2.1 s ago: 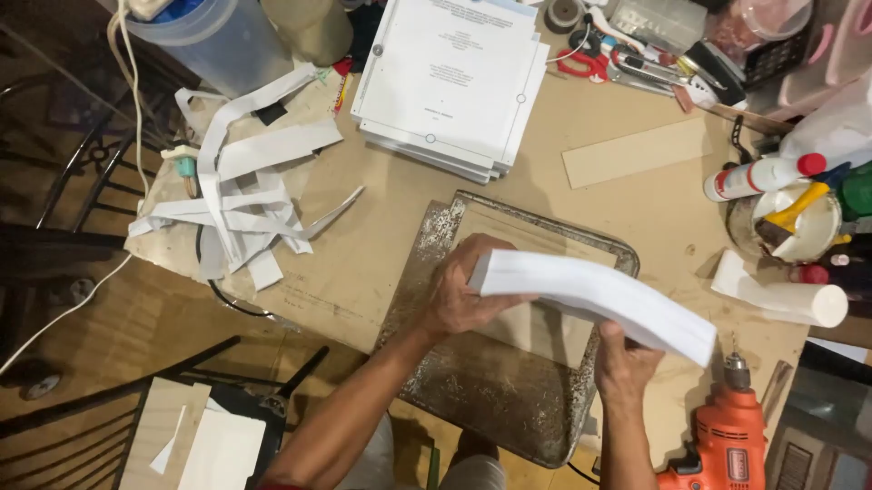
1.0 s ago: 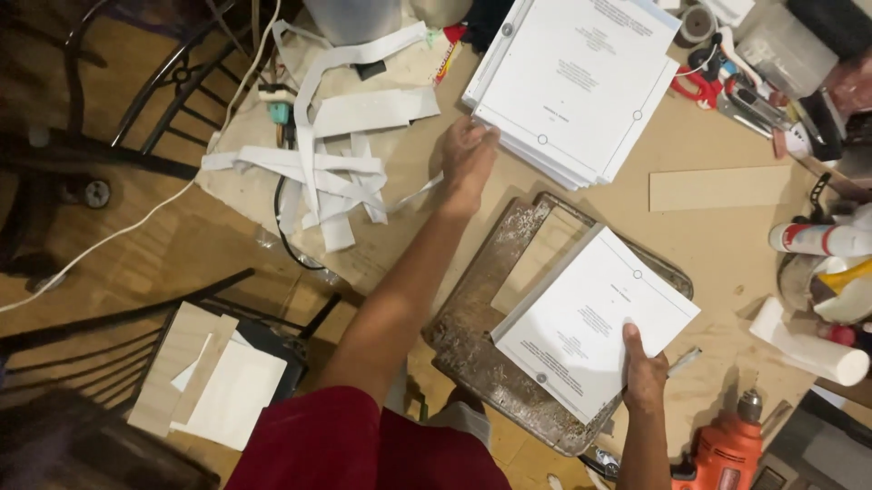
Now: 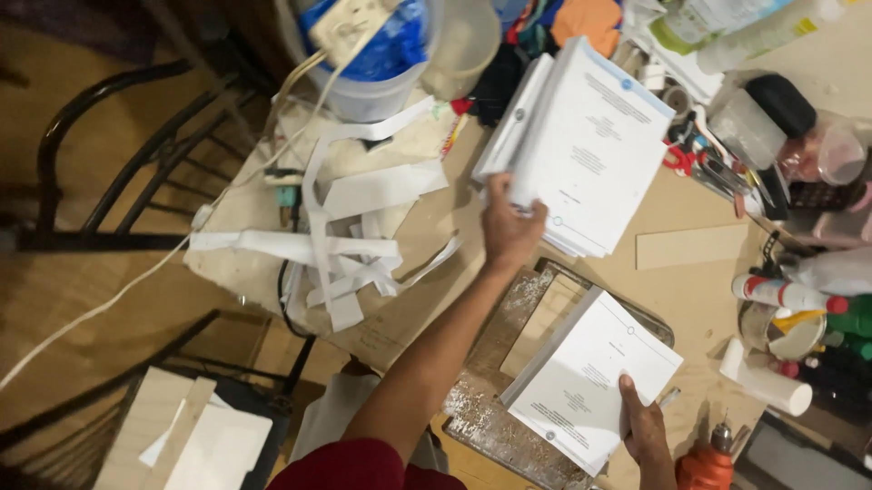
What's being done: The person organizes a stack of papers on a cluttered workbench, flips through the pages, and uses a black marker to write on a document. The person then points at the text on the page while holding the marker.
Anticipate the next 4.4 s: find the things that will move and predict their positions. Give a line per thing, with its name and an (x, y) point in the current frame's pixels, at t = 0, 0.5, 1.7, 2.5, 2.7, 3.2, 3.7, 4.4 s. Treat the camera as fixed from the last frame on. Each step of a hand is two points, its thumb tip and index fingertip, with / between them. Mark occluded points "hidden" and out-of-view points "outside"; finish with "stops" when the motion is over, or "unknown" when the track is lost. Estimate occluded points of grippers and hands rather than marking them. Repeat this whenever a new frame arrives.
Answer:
thick paper stack with plain white title page: (594, 380) (591, 383) hidden (701, 416) stops
paper stack with blue-header title page: (593, 147) (589, 149) (689, 475) outside outside (596, 407) (596, 420) (595, 421)
left hand: (537, 201)/(516, 178) (536, 188)/(517, 145) outside/(683, 452) outside outside (588, 422)/(565, 359) (631, 462)/(591, 400) (610, 447)/(585, 434)
right hand: (621, 378)/(621, 381) (626, 379)/(624, 376) outside/(750, 451) (736, 481)/(713, 435) outside/(749, 451) (649, 420)/(639, 401) (666, 454)/(628, 414) (613, 450)/(620, 421)

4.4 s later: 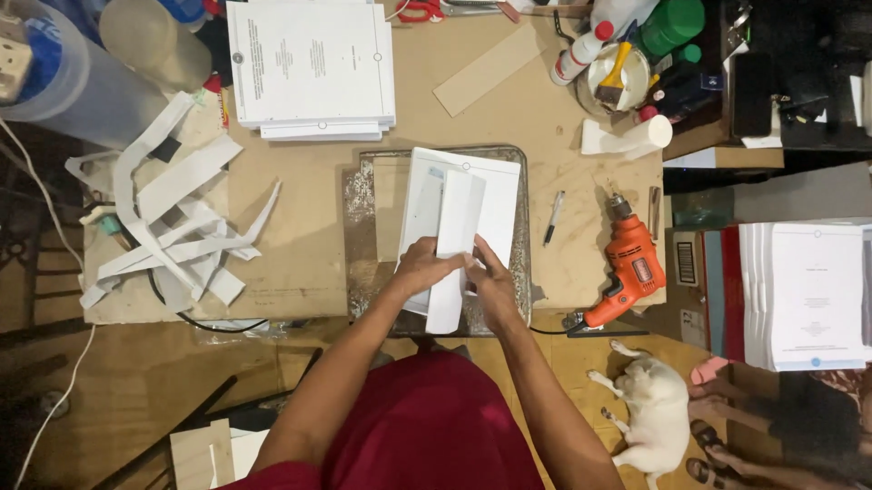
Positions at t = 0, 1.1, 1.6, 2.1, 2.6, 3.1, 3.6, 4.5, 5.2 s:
left hand: (462, 257)/(452, 263) (445, 247)/(439, 263) (423, 235)/(423, 233) (407, 227)/(407, 222) stops
right hand: (464, 257)/(476, 236) (522, 261)/(502, 254) (500, 284)/(499, 273) (499, 284)/(499, 276) (500, 284)/(501, 277) (500, 282)/(502, 276) (503, 280)/(504, 276) (501, 278)/(501, 274) (501, 277)/(499, 271)

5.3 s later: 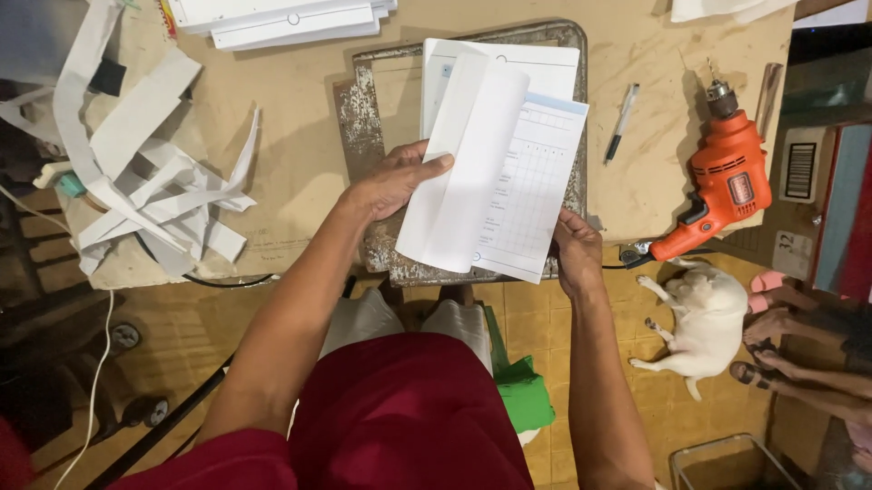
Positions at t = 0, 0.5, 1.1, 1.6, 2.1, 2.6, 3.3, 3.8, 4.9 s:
paper stack with blue-header title page: (492, 169) (495, 167) (495, 173) (494, 183) (494, 197) (479, 243) (477, 282) (447, 296) (441, 273)
left hand: (427, 164)/(431, 153) (428, 161)/(433, 151) (437, 161)/(444, 153) (484, 214)/(480, 185) (400, 226)/(384, 204) (317, 235)/(363, 170) (292, 306)/(325, 201) (374, 242)/(138, 113) (193, 198)/(162, 84)
right hand: (547, 216)/(545, 207) (547, 215)/(545, 207) (580, 207)/(555, 210) (536, 193)/(544, 186) (531, 203)/(564, 176) (582, 252)/(590, 179) (601, 272)/(606, 185) (581, 273)/(577, 192) (575, 237)/(562, 187)

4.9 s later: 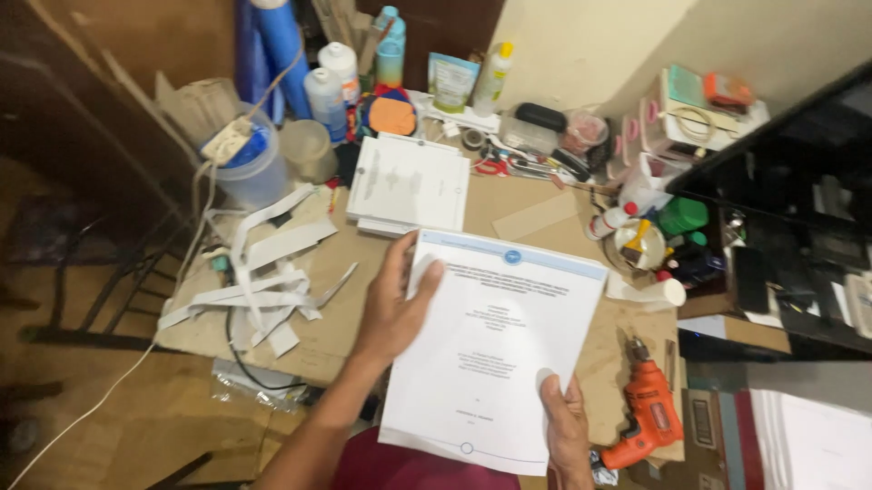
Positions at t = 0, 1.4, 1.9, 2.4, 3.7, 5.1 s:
paper stack with blue-header title page: (490, 351) (466, 341) (395, 357) (388, 352) (490, 358) (490, 358)
black and gray marker pen: (578, 348) (578, 348) (578, 348) (578, 348) (578, 348) (530, 363)
left hand: (437, 266)/(423, 234) (405, 320)/(403, 296) (354, 332)/(351, 324) (355, 327)/(347, 318) (423, 304)/(412, 303) (401, 292)/(381, 287)
right hand: (553, 381)/(546, 354) (524, 360)/(520, 344) (446, 339)/(447, 330) (437, 342)/(439, 339) (604, 412)/(579, 407) (528, 351)/(525, 341)

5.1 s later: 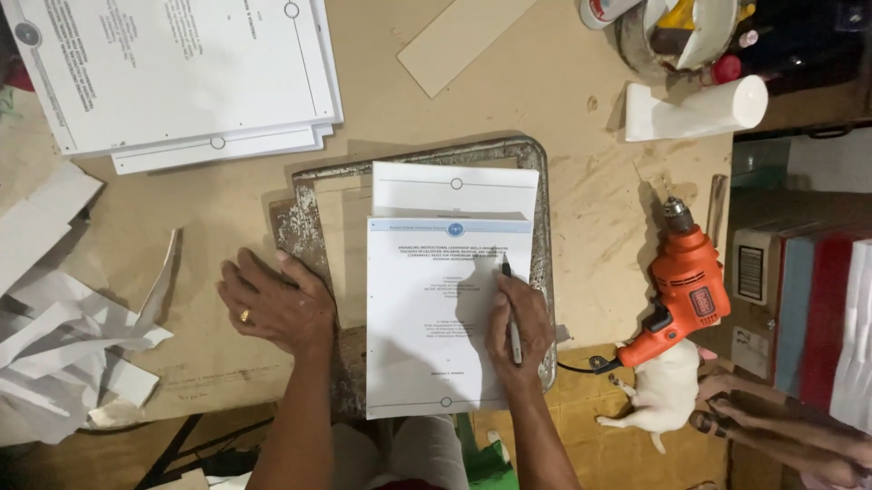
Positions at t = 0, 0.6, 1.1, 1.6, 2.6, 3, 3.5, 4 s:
black and gray marker pen: (511, 313) (509, 307) (511, 304) (542, 193) (527, 96) (542, 293) (512, 308) (513, 305)
right hand: (505, 296)/(497, 278) (500, 294)/(509, 275) (506, 293)/(507, 274) (533, 171)/(527, 144) (515, 83)/(514, 60) (534, 280)/(540, 250) (503, 294)/(509, 280) (505, 292)/(511, 274)

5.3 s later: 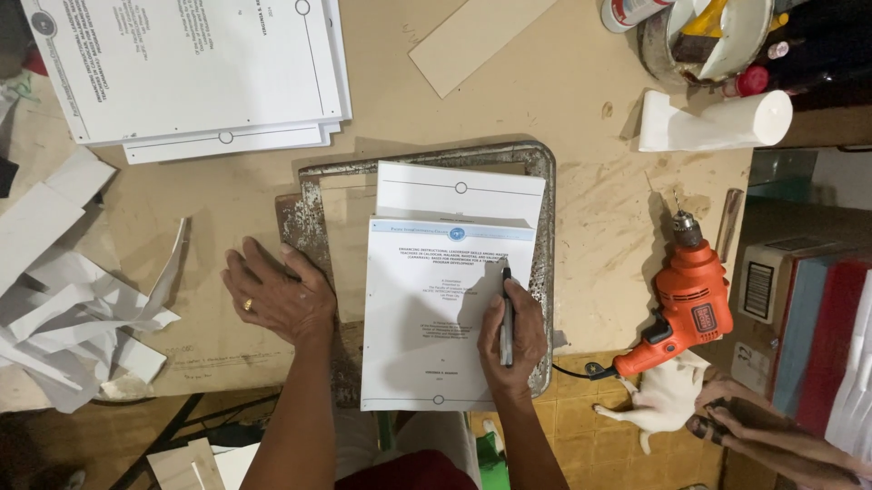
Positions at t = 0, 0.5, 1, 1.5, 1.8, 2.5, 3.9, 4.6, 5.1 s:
black and gray marker pen: (507, 314) (506, 315) (505, 314) (501, 315) (499, 315) (495, 315) (491, 317) (486, 314) (484, 315)
right hand: (501, 299)/(507, 283) (499, 301)/(504, 283) (500, 299)/(505, 282) (495, 300)/(498, 282) (491, 300)/(495, 284) (488, 299)/(492, 283) (484, 301)/(488, 284) (481, 297)/(482, 281) (477, 297)/(479, 282)

